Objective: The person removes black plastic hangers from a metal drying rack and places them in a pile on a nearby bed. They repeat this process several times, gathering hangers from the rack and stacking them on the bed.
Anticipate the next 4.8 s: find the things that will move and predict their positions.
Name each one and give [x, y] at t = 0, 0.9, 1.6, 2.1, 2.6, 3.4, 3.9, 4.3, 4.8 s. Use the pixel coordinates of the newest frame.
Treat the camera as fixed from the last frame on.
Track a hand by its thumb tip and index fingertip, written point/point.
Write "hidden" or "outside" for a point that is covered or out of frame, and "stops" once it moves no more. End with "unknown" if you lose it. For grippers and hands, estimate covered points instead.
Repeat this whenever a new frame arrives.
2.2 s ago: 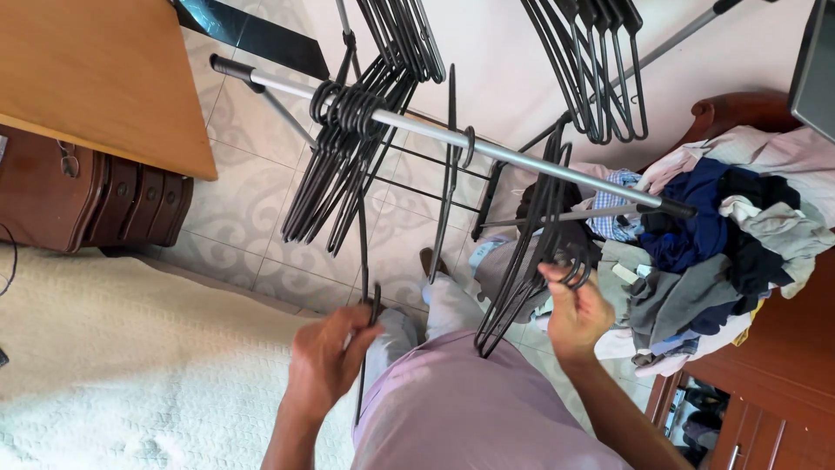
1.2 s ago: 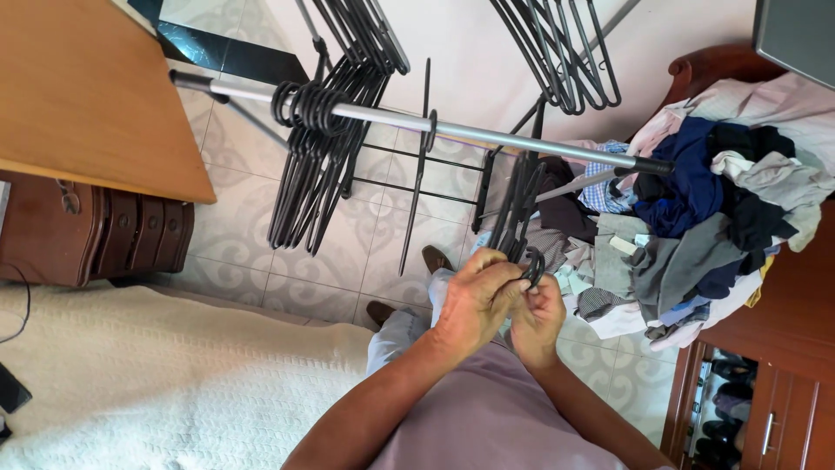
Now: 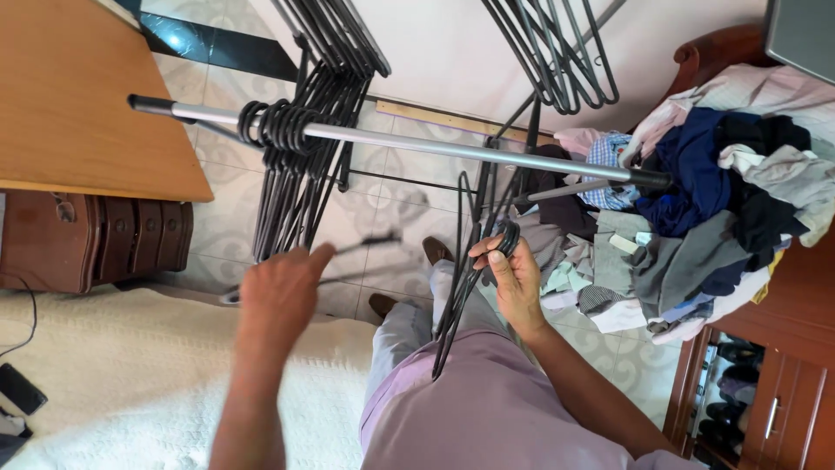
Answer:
large bunch of black hangers: [480, 248] [443, 266] [435, 264] [436, 253] [442, 245] [443, 242] [427, 209] [426, 205] [430, 236]
black plastic hanger: [346, 255] [396, 261] hidden hidden hidden hidden hidden hidden hidden
few black plastic hangers: hidden hidden [315, 146] [331, 166] [340, 171] [341, 190] [402, 239] [414, 239] hidden
black plastic hanger: hidden hidden hidden hidden hidden [300, 160] [300, 160] [300, 160] [330, 144]
left hand: [303, 271]/[324, 265] [384, 254]/[392, 248] [302, 213]/[314, 215] [309, 203]/[307, 202] [330, 209]/[319, 200] [350, 248]/[348, 257] [425, 272]/[424, 267] [444, 266]/[435, 260] [322, 204]/[313, 196]
right hand: [495, 250]/[489, 248] [485, 291]/[470, 294] [473, 289]/[466, 285] [468, 269]/[465, 267] [467, 262]/[466, 265] [469, 251]/[467, 255] [429, 231]/[434, 218] [411, 230]/[421, 217] [431, 222]/[437, 219]

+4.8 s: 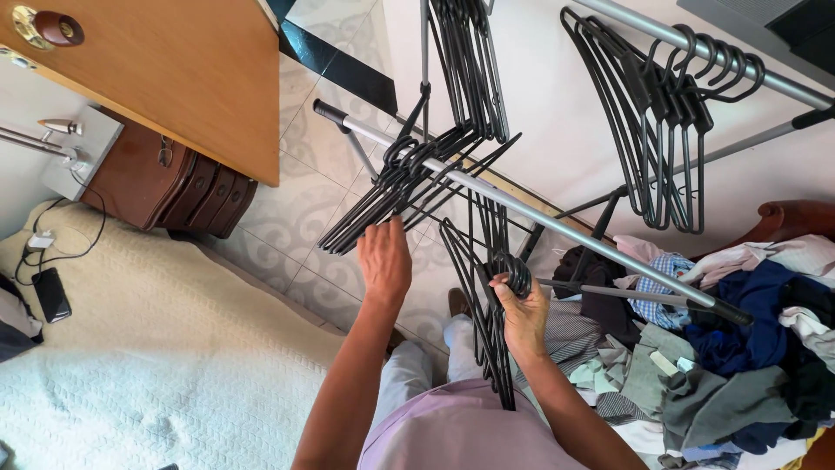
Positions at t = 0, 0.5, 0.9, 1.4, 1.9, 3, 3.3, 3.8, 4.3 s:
large bunch of black hangers: [491, 294] [496, 286] [519, 294] [531, 292] [543, 287] [505, 311] [504, 312] [504, 308] [509, 294]
black plastic hanger: [450, 189] [458, 213] [431, 235] [419, 234] [433, 258] hidden hidden hidden hidden
black plastic hanger: hidden hidden hidden hidden hidden hidden [405, 207] [425, 226] [426, 214]
left hand: [401, 231]/[397, 222] [442, 222]/[439, 207] [396, 249]/[397, 245] [389, 242]/[387, 239] [388, 260]/[393, 270] [403, 232]/[389, 219] [383, 223]/[387, 221] [421, 225]/[422, 216] [416, 221]/[420, 218]
right hand: [496, 282]/[502, 281] [504, 285]/[507, 283] [530, 289]/[531, 287] [540, 278]/[541, 277] [543, 284]/[544, 283] [526, 312]/[524, 306] [524, 306]/[524, 301] [524, 298]/[523, 292] [516, 289]/[519, 283]

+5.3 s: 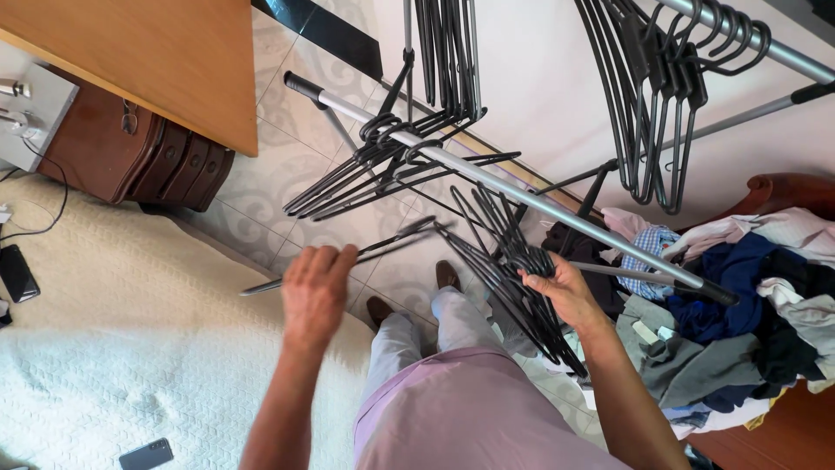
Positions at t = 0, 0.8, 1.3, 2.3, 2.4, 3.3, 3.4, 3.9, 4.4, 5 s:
large bunch of black hangers: [522, 274] [464, 275] [415, 280] [297, 371] [291, 392] outside outside outside outside outside
black plastic hanger: [359, 255] [432, 277] hidden hidden hidden hidden hidden hidden hidden hidden
left hand: [346, 257]/[355, 255] [431, 272]/[432, 263] [432, 292]/[425, 292] [312, 372]/[294, 382] [305, 385]/[287, 398] outside outside outside outside outside
right hand: [525, 278]/[527, 274] [478, 296]/[489, 277] [403, 304]/[415, 294] [322, 386]/[311, 388] [313, 401]/[305, 404] outside outside outside outside outside

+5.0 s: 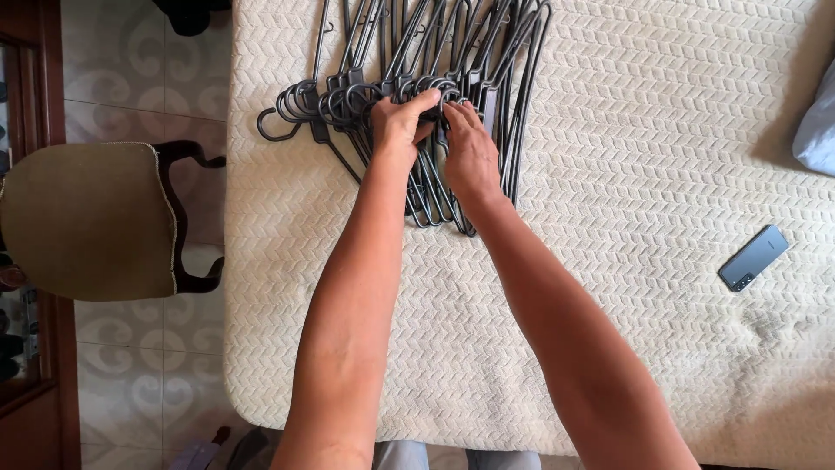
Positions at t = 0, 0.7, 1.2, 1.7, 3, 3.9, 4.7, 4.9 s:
left hand: [437, 91]/[408, 97] [409, 140]/[401, 130] [448, 218]/[440, 191] [448, 388]/[447, 378] outside outside outside outside
right hand: [464, 142]/[448, 100] [486, 157]/[487, 127] [500, 187]/[509, 149] [530, 363]/[535, 344] outside outside outside outside

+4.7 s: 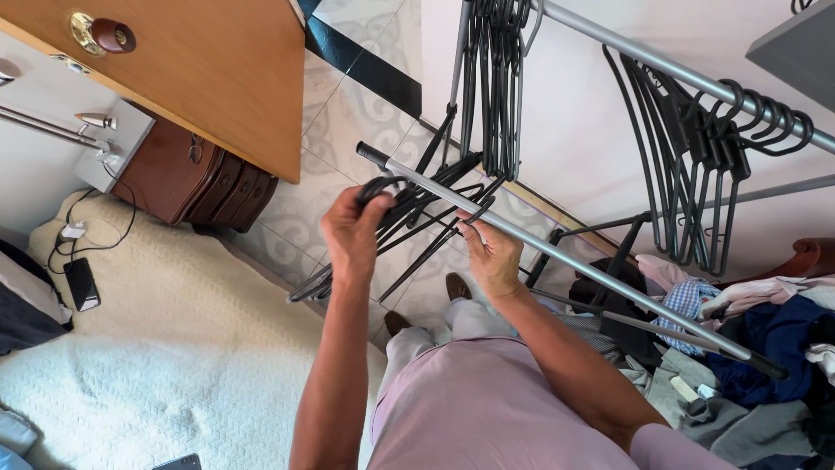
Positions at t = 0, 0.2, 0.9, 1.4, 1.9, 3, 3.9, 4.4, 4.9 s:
small bunch of black hangers: [385, 225] [380, 237] [410, 268] [399, 274] [338, 308] [271, 417] outside outside outside
black plastic hanger: [441, 240] [446, 240] [442, 268] hidden hidden hidden hidden hidden hidden
left hand: [392, 196]/[385, 192] [371, 213]/[370, 217] [430, 267]/[426, 267] [416, 294]/[407, 297] [363, 316]/[355, 324] [367, 417]/[356, 426] outside outside outside
right hand: [460, 220]/[456, 213] [462, 229]/[458, 221] [433, 278]/[431, 272] [405, 295]/[401, 292] [378, 283]/[379, 273] [287, 378]/[306, 388] outside [341, 468]/[347, 437] [358, 424]/[343, 401]

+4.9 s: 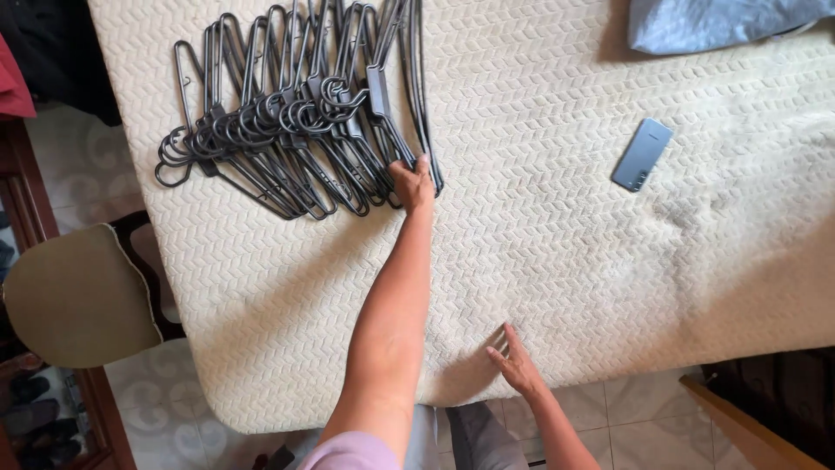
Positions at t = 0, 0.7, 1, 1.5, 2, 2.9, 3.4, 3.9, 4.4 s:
small bunch of black hangers: [395, 98] [428, 115] [428, 115] hidden hidden hidden hidden hidden hidden
left hand: [421, 153]/[405, 165] [472, 371]/[462, 358] [522, 445]/[521, 432] outside outside outside outside outside outside
right hand: [485, 347]/[505, 321] [521, 441]/[526, 409] outside/[570, 443] outside outside outside outside outside outside

